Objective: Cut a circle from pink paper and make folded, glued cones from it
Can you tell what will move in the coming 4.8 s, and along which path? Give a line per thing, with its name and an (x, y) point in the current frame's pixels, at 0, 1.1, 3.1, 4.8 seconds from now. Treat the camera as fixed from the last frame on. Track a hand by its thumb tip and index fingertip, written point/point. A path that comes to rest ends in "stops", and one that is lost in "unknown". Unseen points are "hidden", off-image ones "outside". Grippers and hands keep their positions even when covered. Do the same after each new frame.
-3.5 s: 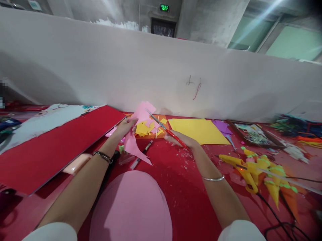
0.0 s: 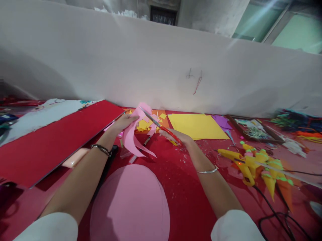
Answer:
scissors with red and yellow handles: (161, 127) (176, 116) (163, 122) (161, 125)
pink paper offcut: (134, 127) (145, 137) (139, 115) (137, 116)
left hand: (139, 118)/(137, 123) (157, 128)/(147, 129) (138, 118)/(141, 125) (137, 118)/(139, 122)
right hand: (159, 133)/(163, 137) (161, 119)/(167, 121) (161, 127)/(162, 131) (156, 135)/(158, 134)

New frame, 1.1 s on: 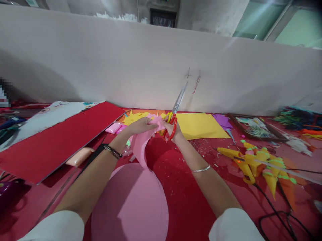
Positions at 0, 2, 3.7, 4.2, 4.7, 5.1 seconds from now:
scissors with red and yellow handles: (174, 115) (162, 121) (159, 124) (159, 124) (160, 122) (159, 127)
pink paper offcut: (144, 136) (138, 115) (137, 115) (136, 117) (136, 116) (136, 113)
left hand: (156, 127)/(147, 128) (138, 118)/(140, 125) (136, 117)/(139, 122) (136, 118)/(138, 123) (138, 116)/(140, 116) unknown
right hand: (160, 118)/(165, 120) (159, 126)/(161, 130) (155, 134)/(157, 133) (157, 122)/(161, 133) (159, 124)/(163, 135) (156, 140)/(159, 138)

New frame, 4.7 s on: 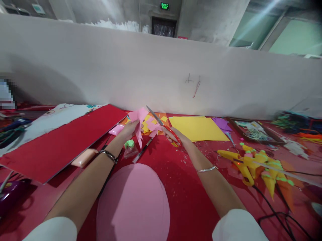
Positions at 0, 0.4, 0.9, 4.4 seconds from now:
pink paper offcut: (139, 119) (139, 116) (139, 111) (140, 106)
right hand: (161, 127)/(165, 137) (159, 141)/(162, 140) (159, 140)/(161, 138) (162, 137)/(164, 138)

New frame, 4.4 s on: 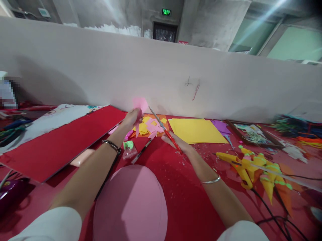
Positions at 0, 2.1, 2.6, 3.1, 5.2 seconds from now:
pink paper offcut: (140, 108) (151, 120) (148, 119) (146, 117) hidden
left hand: (143, 108)/(144, 108) (154, 114)/(154, 113) unknown
right hand: (161, 138)/(163, 139) (157, 124)/(157, 135) (158, 123)/(158, 134) unknown

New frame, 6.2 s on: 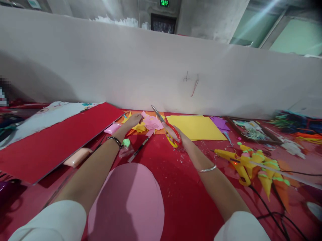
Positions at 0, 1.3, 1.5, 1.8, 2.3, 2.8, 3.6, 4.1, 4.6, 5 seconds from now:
scissors with red and yellow handles: (166, 125) (157, 128) (158, 130) stops
pink paper circle: (127, 206) (130, 222) (132, 195) (173, 207) (176, 202) (177, 199) (176, 199) (176, 199) (176, 200) (175, 205)
right hand: (163, 122)/(166, 133) (160, 130)/(162, 130) (160, 132)/(160, 128) outside/(175, 194) (197, 209)/(194, 211) (196, 201)/(202, 211) (199, 199)/(205, 211) (199, 199)/(203, 208) (200, 199)/(204, 200) (174, 228)/(162, 213)

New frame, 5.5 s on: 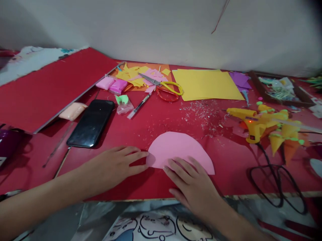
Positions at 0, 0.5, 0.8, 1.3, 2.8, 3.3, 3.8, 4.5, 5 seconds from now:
pink paper circle: (180, 153) (178, 154) (178, 153) (179, 143) (151, 150) (154, 178) (188, 149) (167, 145) (165, 140)
left hand: (127, 168)/(149, 168) (120, 167)/(148, 168) (132, 166)/(150, 168) (166, 170)/(177, 150) (122, 136)/(131, 144) (148, 145)/(146, 153) (117, 120)/(121, 126) (155, 135)/(159, 150) (138, 117)/(147, 93)
right hand: (169, 187)/(164, 168) (208, 188)/(198, 175) (218, 186)/(209, 175) (188, 158)/(183, 155) (170, 139)/(172, 140) (165, 152)/(169, 159) (221, 124)/(221, 136) (163, 152)/(174, 129) (189, 130)/(184, 135)

